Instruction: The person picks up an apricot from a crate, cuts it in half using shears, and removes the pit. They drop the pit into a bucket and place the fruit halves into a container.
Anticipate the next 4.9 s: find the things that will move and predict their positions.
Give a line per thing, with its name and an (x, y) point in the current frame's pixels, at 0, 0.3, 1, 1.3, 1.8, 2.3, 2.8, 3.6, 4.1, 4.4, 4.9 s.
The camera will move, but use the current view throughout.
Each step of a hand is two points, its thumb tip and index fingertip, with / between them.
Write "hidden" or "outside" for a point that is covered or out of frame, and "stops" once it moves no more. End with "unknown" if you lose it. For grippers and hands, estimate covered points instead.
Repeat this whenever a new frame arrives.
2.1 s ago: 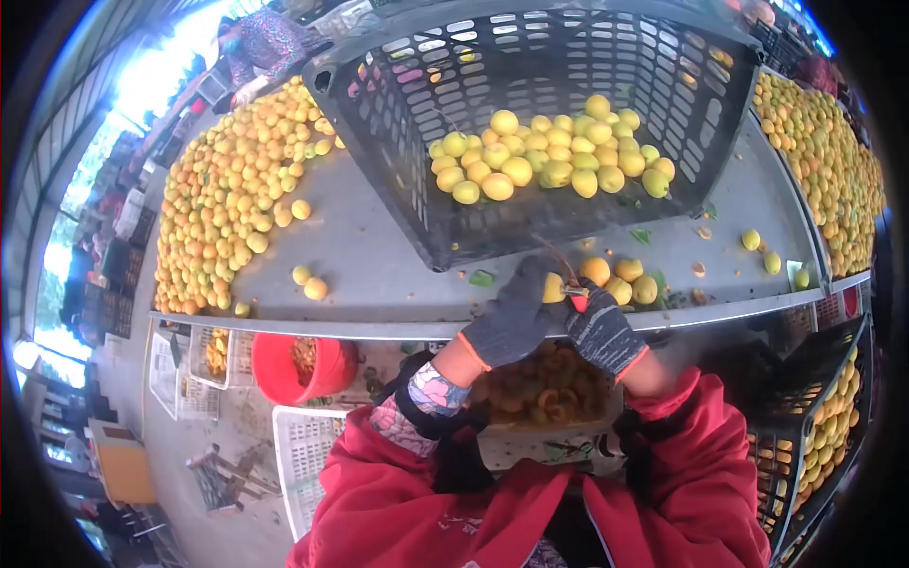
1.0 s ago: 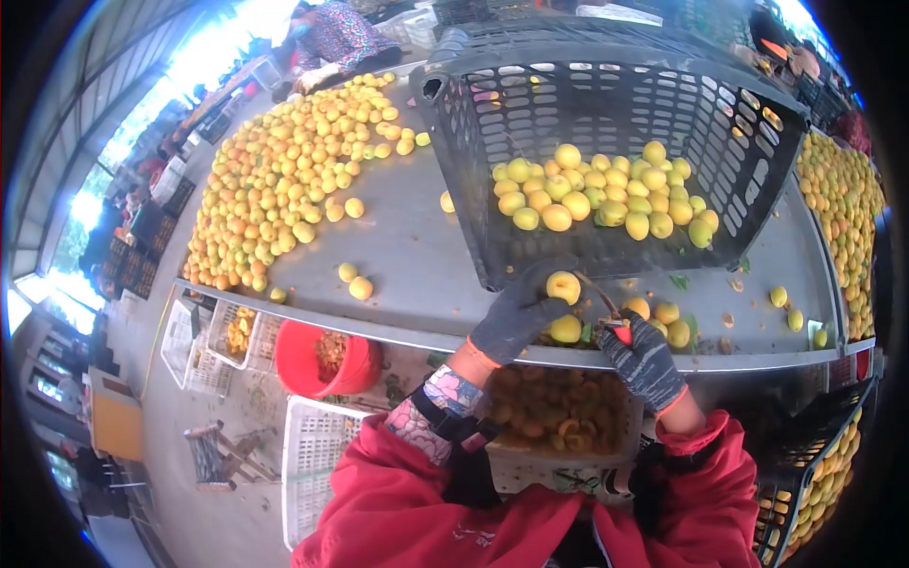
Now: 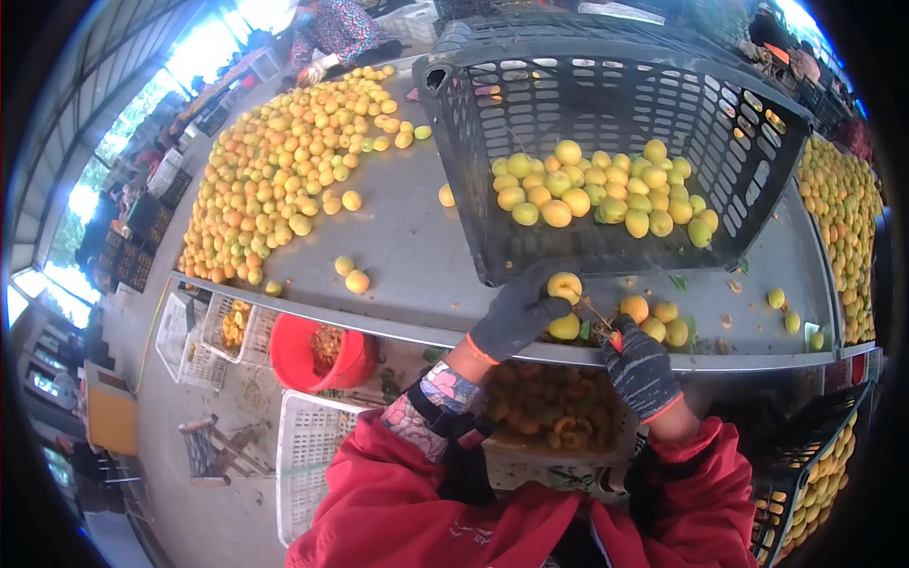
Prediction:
red-handled curved knife: (608, 329) (609, 329) (608, 325) (611, 324) (611, 322) (608, 325) (628, 312) (651, 311) (629, 314) (632, 316) (652, 290)
yellow apricot: (564, 288) (575, 287) (583, 288) (582, 290) (593, 290) (594, 291) (602, 318) (619, 312) (608, 314) (613, 316) (600, 306)
left hand: (566, 306)/(566, 268) (583, 303)/(592, 285) (584, 303)/(587, 287) (587, 297)/(589, 278) (599, 317)/(606, 291) (597, 321)/(601, 290) (587, 293)/(611, 307) (608, 309)/(622, 284) (605, 282)/(627, 296) (609, 300)/(616, 289) (620, 304)/(617, 275)
right hand: (609, 342)/(617, 327) (603, 341)/(616, 324) (598, 338)/(609, 322) (604, 339)/(615, 322) (600, 338)/(610, 316) (596, 341)/(606, 325) (599, 339)/(603, 310) (618, 325)/(612, 307) (605, 336)/(613, 307) (605, 334)/(614, 306) (613, 313)/(614, 293)

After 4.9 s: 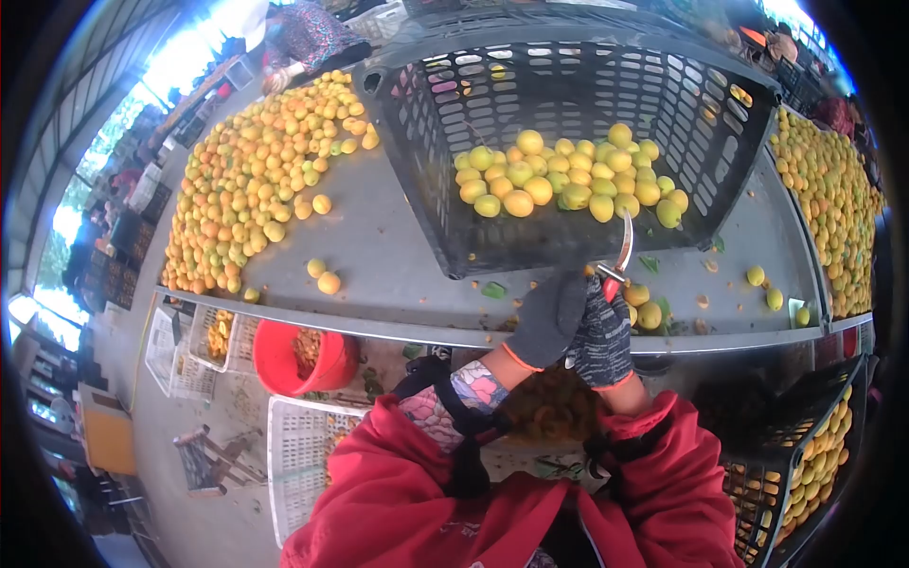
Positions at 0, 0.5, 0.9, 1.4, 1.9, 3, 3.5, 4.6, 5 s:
red-handled curved knife: (615, 273) (590, 344) (708, 269) (696, 275) (672, 279) (573, 333) (618, 327) (724, 283) (719, 279)
yellow apricot: (559, 291) (544, 281) (585, 312) (594, 322) hidden (566, 317) hidden hidden hidden
left hand: (580, 288)/(577, 259) (534, 266)/(551, 264) (573, 279)/(590, 318) (592, 300)/(599, 336) (589, 311)/(591, 305) (589, 329)/(579, 284) (573, 368)/(583, 340) (564, 347)/(553, 312) (630, 293)/(595, 268)
right hand: (575, 299)/(576, 278) (570, 372)/(571, 354) (683, 256)/(667, 281) (642, 272)/(642, 266) (614, 291)/(620, 261) (568, 336)/(574, 310) (593, 338)/(601, 311) (704, 286)/(703, 274) (700, 282)/(700, 273)

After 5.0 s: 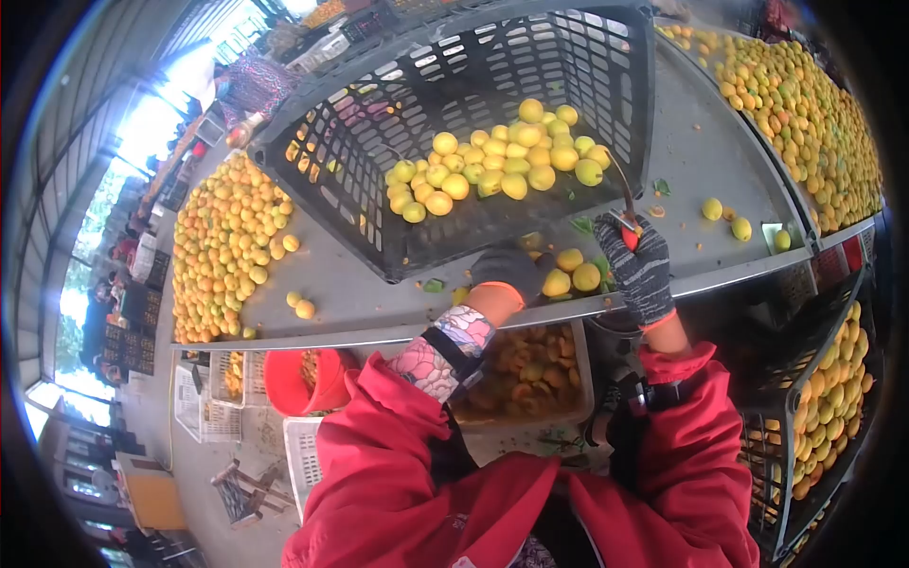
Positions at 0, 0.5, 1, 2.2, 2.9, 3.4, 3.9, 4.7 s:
red-handled curved knife: (629, 223) (582, 237) (516, 285) (510, 266) (506, 294) (502, 299) (495, 303) (495, 295)
orange-yellow apricot: (535, 260) (511, 265) (495, 289) (448, 266) (441, 262) (437, 264) (446, 266) (460, 263)
left hand: (552, 260)/(517, 244) (524, 286)/(504, 250) (504, 314)/(501, 273) (458, 282)/(452, 245) (445, 286)/(434, 244) (444, 286)/(430, 242) (427, 270)/(449, 255) (460, 284)/(445, 253)
right hand: (606, 232)/(607, 223) (573, 265)/(570, 245) (515, 302)/(519, 279) (495, 294)/(498, 284) (494, 323)/(503, 300) (494, 324)/(501, 297) (485, 320)/(499, 294) (487, 314)/(496, 293)

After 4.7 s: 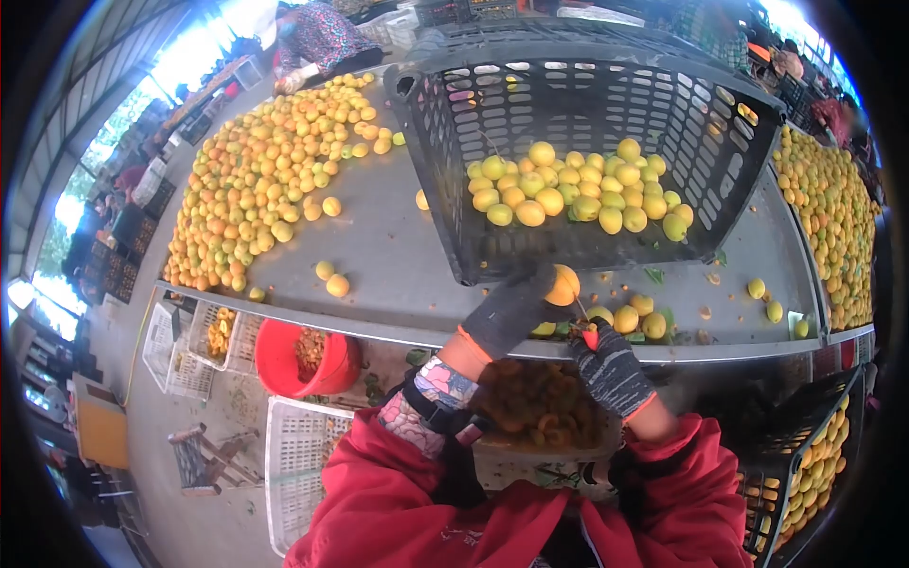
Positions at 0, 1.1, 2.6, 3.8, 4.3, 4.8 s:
red-handled curved knife: (587, 327) (583, 325) (626, 293) (685, 277) (628, 297) (741, 293)
orange-yellow apricot: (561, 285) (569, 288) (596, 293) (653, 292) (601, 317) (609, 329)
left hand: (562, 309)/(554, 272) (563, 289)/(562, 270) (584, 284)/(593, 289) (566, 412)/(567, 396) (580, 312)/(592, 299) (604, 308)/(621, 333)
right hand: (576, 345)/(585, 324) (565, 343)/(574, 331) (582, 333)/(586, 301) (673, 289)/(653, 300) (624, 304)/(604, 328) (720, 276)/(696, 305)

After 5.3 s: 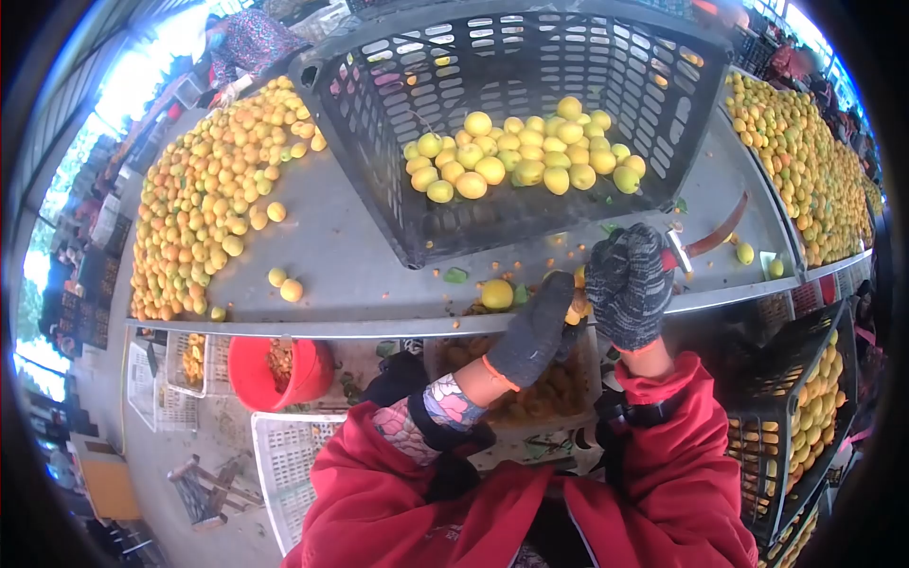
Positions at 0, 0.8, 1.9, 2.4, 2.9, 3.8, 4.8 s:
red-handled curved knife: (680, 253) (673, 239) (604, 261) (563, 283) (641, 239) (659, 232) (533, 383)
orange-yellow apricot: (577, 305) (569, 304) (529, 264) (536, 276) (542, 288) hidden hidden
left hand: (564, 284)/(583, 305) (575, 280)/(582, 284) (509, 239)/(534, 263) (544, 280)/(549, 257) (543, 266)/(548, 291) (521, 365)/(511, 359) (560, 393)/(562, 366)
right hand: (638, 233)/(624, 253) (628, 224)/(616, 250) (566, 272)/(568, 250) (558, 289)/(556, 267) (608, 249)/(603, 234) (630, 243)/(629, 226) (541, 412)/(540, 372)

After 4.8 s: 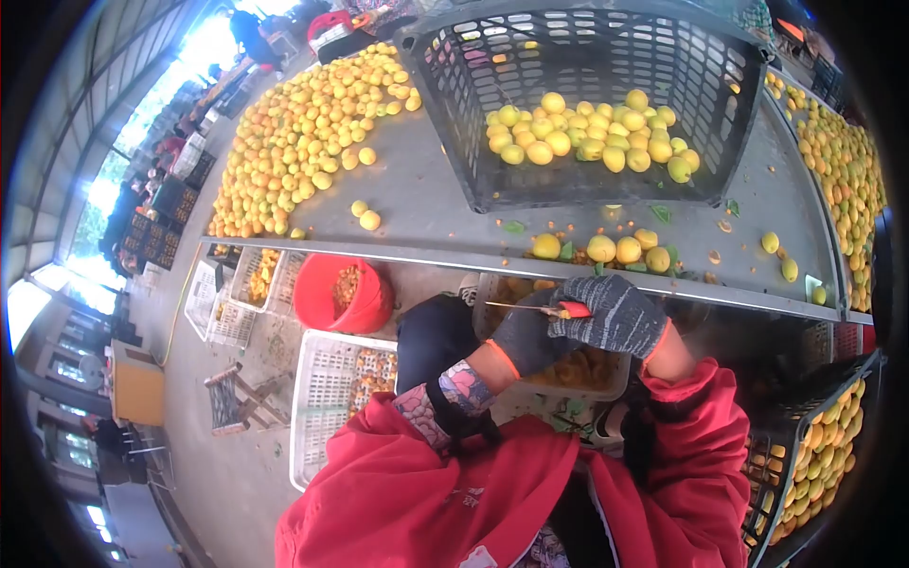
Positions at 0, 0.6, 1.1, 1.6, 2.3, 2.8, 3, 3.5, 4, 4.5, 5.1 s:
red-handled curved knife: (554, 310) (735, 203) (728, 201) (746, 202) (736, 203) (735, 204) (739, 207) (736, 207) (719, 204) (631, 228) (618, 231)
golden apricot: (601, 248) (601, 248) (601, 248) (605, 247) (611, 230) (604, 246) (604, 248) (606, 253) (605, 237) (604, 217) (595, 218)
left hand: (580, 335)/(586, 310) (365, 381)/(352, 380) (514, 254)/(515, 237) (609, 247)/(602, 230) (610, 240)/(617, 216) (608, 247)/(609, 233) (627, 232)/(627, 224) (655, 234)/(652, 224) (656, 236)/(664, 209) (615, 238)/(614, 206) (601, 236)/(599, 199)
right hand: (555, 335)/(562, 303) (707, 206)/(708, 191) (703, 204)/(705, 189) (721, 202)/(723, 188) (714, 202)/(715, 191) (716, 204)/(718, 193) (718, 208)/(722, 196) (719, 211)/(722, 200) (705, 213)/(707, 203) (622, 246)/(632, 224) (613, 245)/(620, 219)

